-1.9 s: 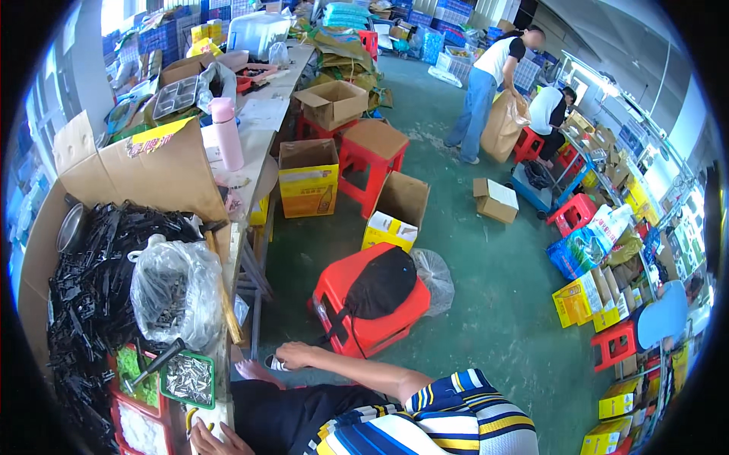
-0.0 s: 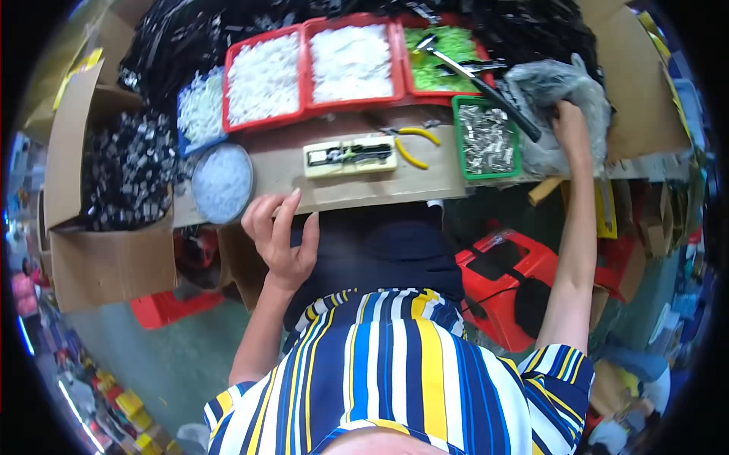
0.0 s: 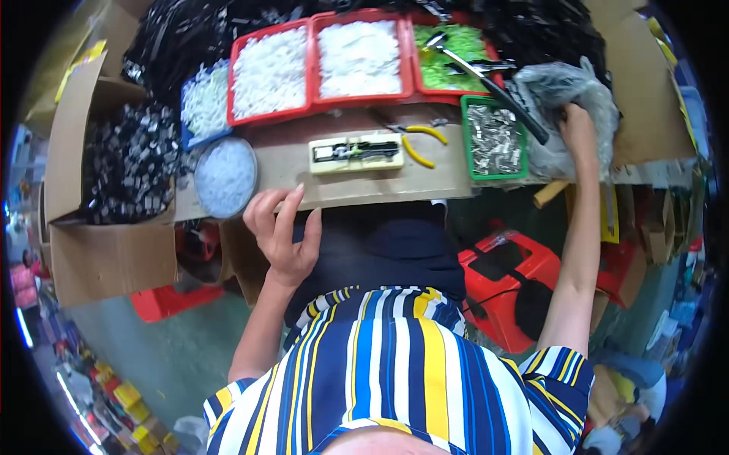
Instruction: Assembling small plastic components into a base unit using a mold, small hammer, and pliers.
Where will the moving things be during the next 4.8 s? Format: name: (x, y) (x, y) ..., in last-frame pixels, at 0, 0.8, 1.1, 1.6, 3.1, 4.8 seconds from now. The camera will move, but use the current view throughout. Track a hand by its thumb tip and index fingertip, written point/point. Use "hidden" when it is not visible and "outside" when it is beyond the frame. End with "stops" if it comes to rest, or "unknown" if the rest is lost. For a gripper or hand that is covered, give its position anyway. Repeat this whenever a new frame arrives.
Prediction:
left hand: (315, 211)/(302, 188) (207, 125)/(202, 120) (228, 86)/(215, 95) (200, 79)/(195, 79) (192, 50)/(190, 53) (212, 119)/(207, 116)
right hand: (563, 117)/(562, 108) (586, 110)/(579, 109) (580, 137)/(575, 136) (625, 311)/(621, 310) (545, 352)/(544, 349) (606, 324)/(610, 319)

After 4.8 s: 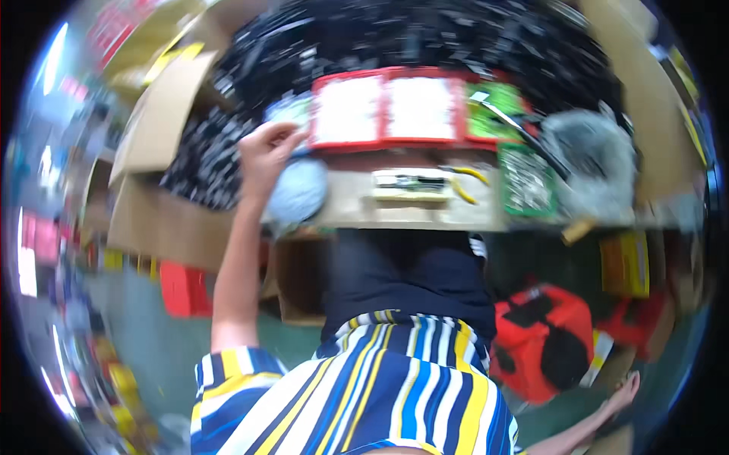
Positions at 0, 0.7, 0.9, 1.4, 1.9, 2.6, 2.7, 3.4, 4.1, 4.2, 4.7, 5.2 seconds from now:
gray plastic rod part: hidden hidden hidden (538, 184) (432, 184) (414, 189) (415, 189) (421, 192) (436, 184) stops
small white plastic lever: hidden (286, 182) (281, 178) (283, 184) (317, 171) (385, 171) (385, 172) (402, 187) (412, 184) (411, 184) hidden hidden
left hand: (300, 134)/(296, 131) (300, 178)/(295, 175) (295, 173)/(289, 171) (295, 180)/(290, 177) (310, 176)/(307, 167) (378, 181)/(376, 171) (379, 181)/(376, 172) (399, 197)/(395, 188) (409, 192)/(406, 178) (411, 192)/(407, 179) (419, 190)/(419, 182) (419, 192)/(418, 176)
right hand: (633, 377)/(637, 372) (625, 203)/(629, 181) (608, 194)/(615, 170) (522, 189)/(532, 171) (433, 191)/(429, 178) (421, 186)/(413, 186) (422, 184)/(415, 188) (429, 189)/(427, 187) (447, 179)/(450, 184) (445, 181)/(449, 185) (448, 192)/(454, 183) (502, 133)/(499, 126)

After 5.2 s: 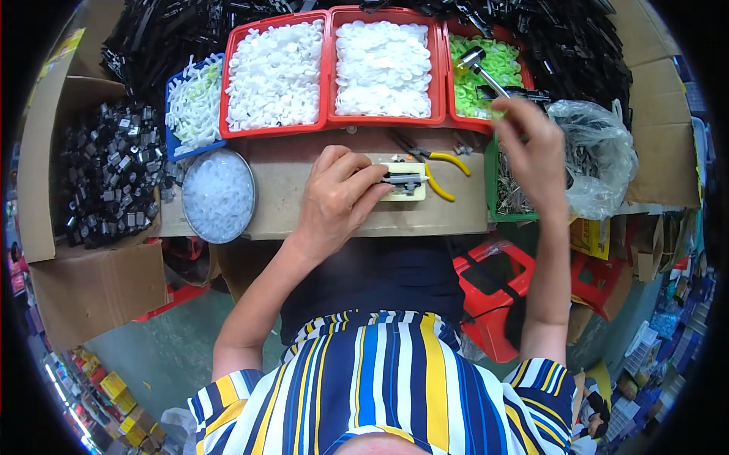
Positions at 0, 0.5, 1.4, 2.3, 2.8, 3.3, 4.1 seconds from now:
small hammer with black handle: (503, 96) (503, 96) (503, 96) (503, 96) (518, 110) (459, 220) (444, 232)
black plastic cover shell: hidden (534, 110) (390, 158) (366, 178) (387, 176) stops
left hand: (382, 189)/(380, 170) (365, 187)/(361, 157) (353, 159)/(361, 145) (329, 172)/(320, 146) (369, 195)/(373, 177) stops
right hand: (500, 120)/(497, 108) (543, 96)/(547, 96) (411, 179)/(413, 146) (390, 192)/(383, 166) (505, 97)/(510, 86) (464, 208)/(465, 187) (452, 207)/(454, 181)

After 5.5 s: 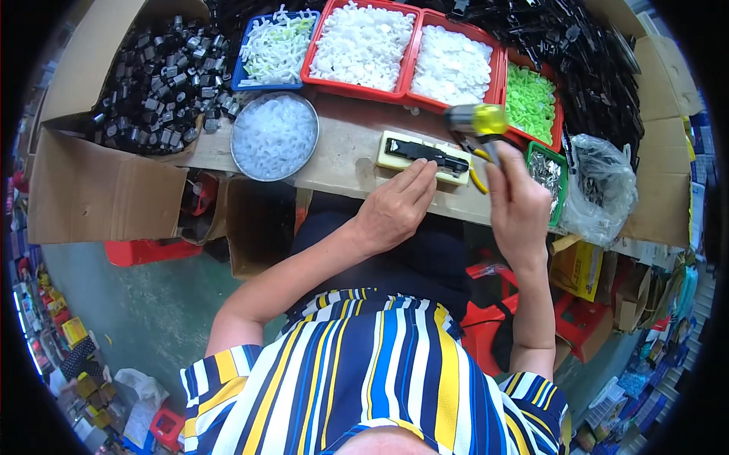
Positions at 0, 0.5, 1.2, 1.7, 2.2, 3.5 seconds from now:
small hammer with black handle: (501, 171) (483, 177) (499, 197) (563, 139) (559, 134) (559, 134)
yellow-handled pliers: (475, 163) (475, 163) (475, 163) (475, 163) (477, 159) (474, 201)
black plastic base shell: (426, 158) (426, 158) (426, 158) (446, 148) (420, 116) (424, 177)
black plastic cover shell: (426, 154) (427, 158) (427, 154) (446, 144) (422, 111) (427, 173)
left hand: (423, 197)/(432, 178) (416, 192)/(425, 174) (427, 180)/(434, 161) (433, 157)/(445, 125) (439, 137)/(432, 107) (438, 177)/(427, 200)
right hand: (482, 166)/(489, 147) (473, 178)/(483, 175) (486, 197)/(493, 192) (544, 132)/(551, 124) (479, 179)/(485, 166) (484, 220)/(480, 209)

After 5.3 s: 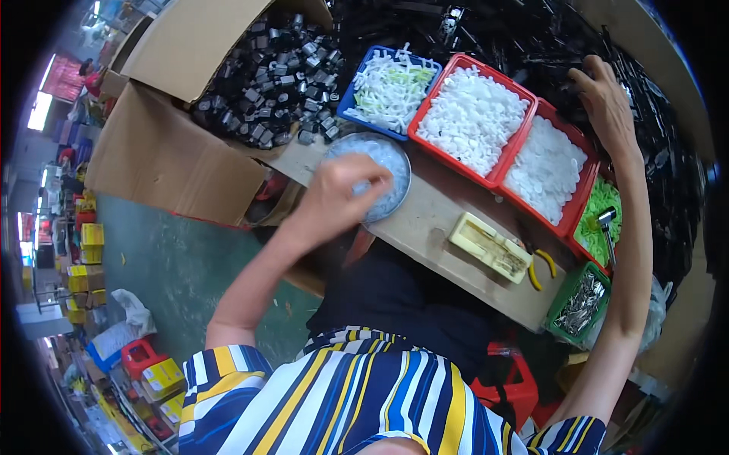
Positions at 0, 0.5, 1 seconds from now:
long black plastic shell: (579, 86) (510, 226) (535, 189)
left hand: (386, 189)/(386, 181) (312, 92)/(303, 80) (303, 91)/(298, 83)
right hand: (588, 92)/(576, 71) (523, 240)/(529, 240) (542, 208)/(547, 206)

